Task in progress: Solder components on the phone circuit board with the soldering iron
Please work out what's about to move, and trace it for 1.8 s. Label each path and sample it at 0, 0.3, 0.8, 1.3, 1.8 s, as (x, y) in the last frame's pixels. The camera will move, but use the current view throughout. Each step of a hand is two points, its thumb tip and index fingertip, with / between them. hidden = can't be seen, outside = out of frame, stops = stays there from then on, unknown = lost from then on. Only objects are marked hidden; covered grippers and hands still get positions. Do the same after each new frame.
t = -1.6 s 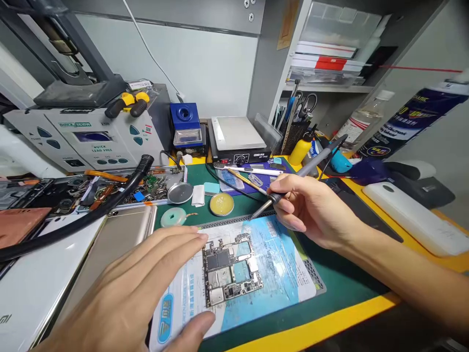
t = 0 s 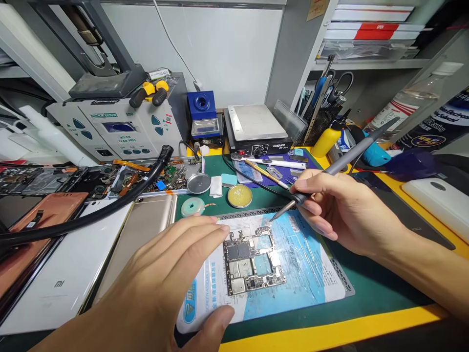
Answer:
left hand: (210, 289)/(218, 232) (210, 288)/(219, 231) (210, 284)/(220, 232) (224, 285)/(227, 227) (213, 285)/(223, 235)
right hand: (289, 195)/(315, 200) (286, 191)/(314, 198) (288, 190)/(316, 194) (290, 192)/(314, 196) (298, 189)/(302, 191)

